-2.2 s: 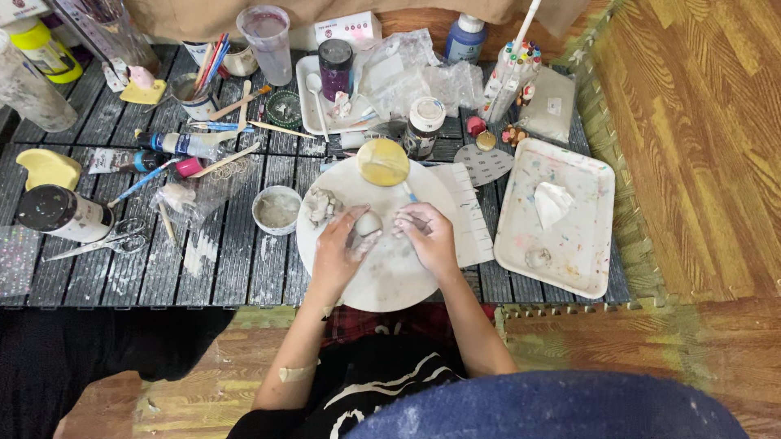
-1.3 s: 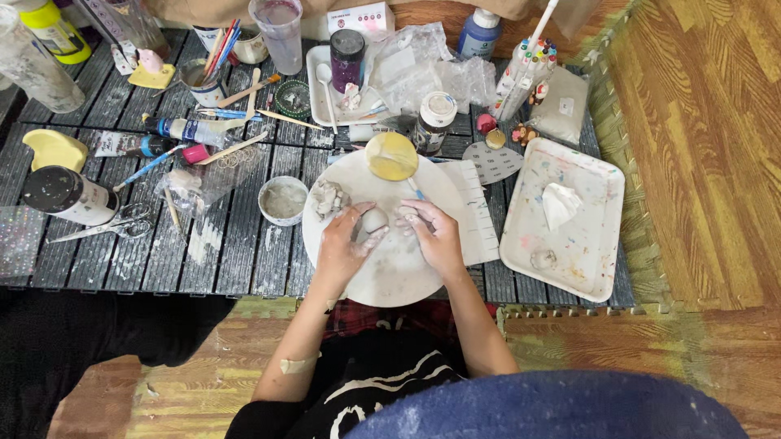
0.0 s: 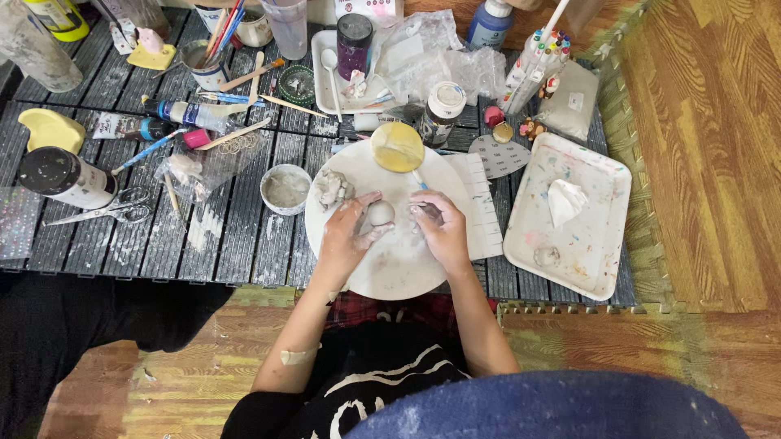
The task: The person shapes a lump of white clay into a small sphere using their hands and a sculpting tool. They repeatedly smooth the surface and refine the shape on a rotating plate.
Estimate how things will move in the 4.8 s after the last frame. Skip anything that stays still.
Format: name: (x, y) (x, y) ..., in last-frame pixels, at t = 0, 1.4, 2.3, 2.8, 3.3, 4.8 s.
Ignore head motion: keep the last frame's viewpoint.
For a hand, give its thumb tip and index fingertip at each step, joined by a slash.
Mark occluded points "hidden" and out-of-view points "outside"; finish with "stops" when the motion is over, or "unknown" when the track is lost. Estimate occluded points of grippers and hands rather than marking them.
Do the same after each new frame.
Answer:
light blue sculpting tool with white tips: (425, 189) (444, 207) (453, 201) (451, 200) (448, 202) (470, 183)
left hand: (390, 228)/(377, 197) (390, 233)/(388, 200) (392, 235)/(389, 206) (395, 240)/(388, 210) (390, 236)/(382, 208) (388, 239)/(380, 210)
right hand: (415, 210)/(413, 200) (437, 203)/(433, 202) (449, 196)/(445, 195) (446, 196)/(441, 196) (445, 197)/(440, 196) (452, 184)/(450, 199)

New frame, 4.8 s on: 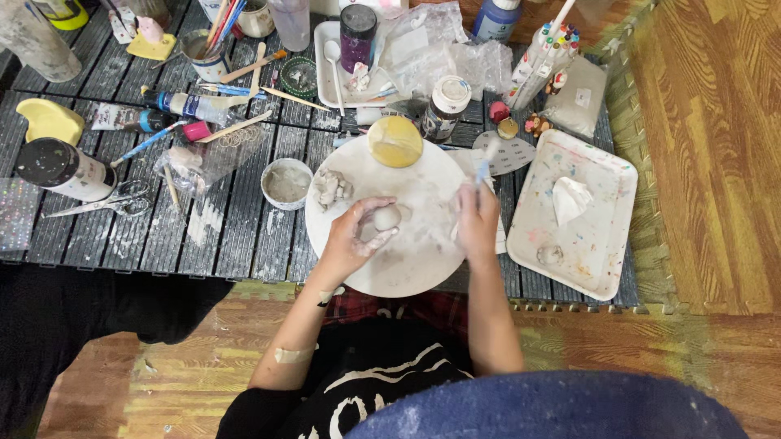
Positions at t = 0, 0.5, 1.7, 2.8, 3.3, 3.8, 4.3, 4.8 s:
smooth clay ball: (386, 218) (379, 210) (358, 180) (320, 143) (365, 187) (373, 195) (384, 198) (395, 205)
light blue sculpting tool with white tips: (481, 177) (430, 209) stops
thin dark blue paintbrush: hidden hidden hidden outside (424, 148) (449, 156) (471, 167) (487, 172)
left hand: (396, 232)/(388, 203) (391, 223)/(379, 194) (368, 194)/(343, 158) (334, 157)/(314, 128) (379, 200)/(364, 170) (389, 211)/(375, 182) (396, 211)/(386, 185) (407, 223)/(393, 194)
right hand: (461, 177)/(459, 192) (405, 216)/(408, 207) (378, 115)/(375, 99) outside (466, 124)/(466, 116) (501, 129)/(501, 123) (526, 143)/(530, 139) (538, 154)/(538, 148)

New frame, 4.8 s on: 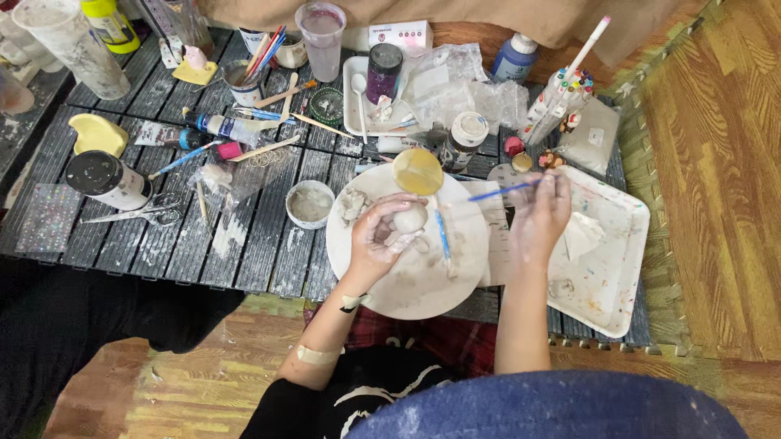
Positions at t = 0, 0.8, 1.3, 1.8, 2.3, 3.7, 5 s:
smooth clay ball: (410, 218) (425, 229) (411, 228) (361, 212) (402, 233) (396, 247) (402, 247)
thin dark blue paintbrush: (498, 193) (506, 226) (518, 215) (414, 215) (409, 208) stops
left hand: (421, 236)/(409, 208) (431, 246)/(426, 217) (421, 243)/(412, 215) (377, 222)/(355, 201) (413, 246)/(402, 218) (408, 251)/(405, 237) (416, 258)/(407, 226)
right hand: (547, 179)/(547, 173) (554, 227)/(562, 226) (563, 226)/(565, 221) (427, 252)/(433, 235) (435, 235)/(439, 227) (416, 244)/(417, 238) (422, 239)/(424, 231)

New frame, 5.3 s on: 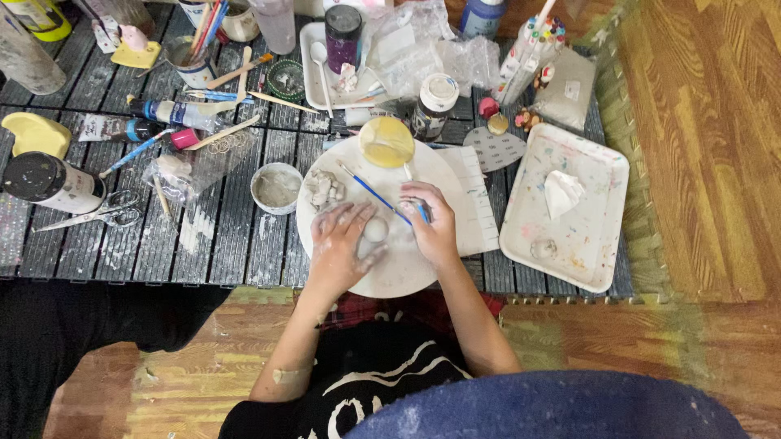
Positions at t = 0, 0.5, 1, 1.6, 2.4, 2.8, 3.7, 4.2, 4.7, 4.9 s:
smooth clay ball: (375, 229) (372, 227) (371, 229) (359, 223) (352, 222) (359, 225) (370, 230) (365, 235) (362, 229) (361, 227)
left hand: (385, 247)/(374, 210) (386, 253)/(374, 211) (379, 251)/(374, 213) (372, 240)/(357, 205) (367, 237)/(352, 205) (368, 244)/(364, 207) (382, 251)/(365, 209) (370, 250)/(363, 217) (366, 242)/(360, 210) (366, 241)/(359, 210)
right hand: (406, 206)/(405, 195) (410, 202)/(409, 189) (410, 203)/(408, 192) (385, 209)/(390, 200) (370, 232)/(370, 214) (365, 244)/(365, 194) (376, 243)/(369, 208) (373, 242)/(369, 212) (386, 230)/(389, 219) (389, 231)/(391, 221)

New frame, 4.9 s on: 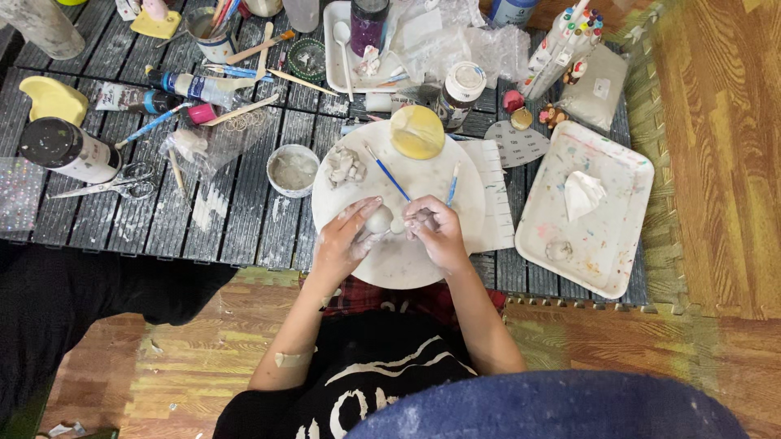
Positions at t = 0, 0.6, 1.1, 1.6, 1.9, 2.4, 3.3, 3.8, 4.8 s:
smooth clay ball: (379, 219) (378, 220) (376, 216) (380, 224) (377, 222) (361, 214) (399, 216) stops
left hand: (383, 234)/(379, 202) (384, 233)/(376, 200) (380, 231)/(375, 201) (380, 239)/(381, 210) (381, 237)/(380, 209) (373, 224)/(357, 188) (405, 235)/(394, 199) (401, 233)/(392, 197) (398, 237)/(390, 204)
right hand: (406, 224)/(408, 215) (391, 219)/(395, 205) (389, 225)/(395, 196) (397, 223)/(394, 215) (396, 228)/(395, 207) (381, 234)/(378, 205) (404, 230)/(418, 197) (399, 235)/(404, 200) (396, 232)/(412, 206)

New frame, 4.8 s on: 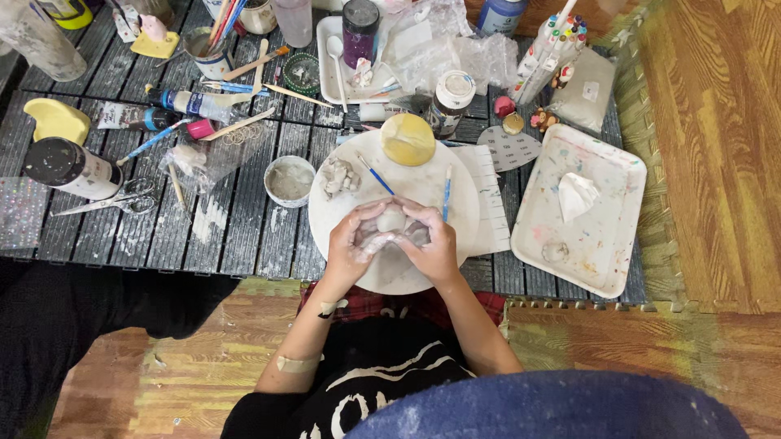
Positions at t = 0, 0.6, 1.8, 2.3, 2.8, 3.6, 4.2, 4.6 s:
smooth clay ball: (390, 218) (404, 224) (401, 220) (405, 223) stops
left hand: (393, 238)/(385, 206) (405, 244)/(397, 217) (404, 237)/(389, 203) (406, 241)/(402, 217) stops
right hand: (392, 233)/(406, 207) (406, 233)/(403, 201) (404, 228)/(398, 200) (413, 225)/(403, 198) (418, 216)/(410, 201) (422, 216)/(410, 197) (415, 216)/(398, 200) (420, 211)/(397, 201)

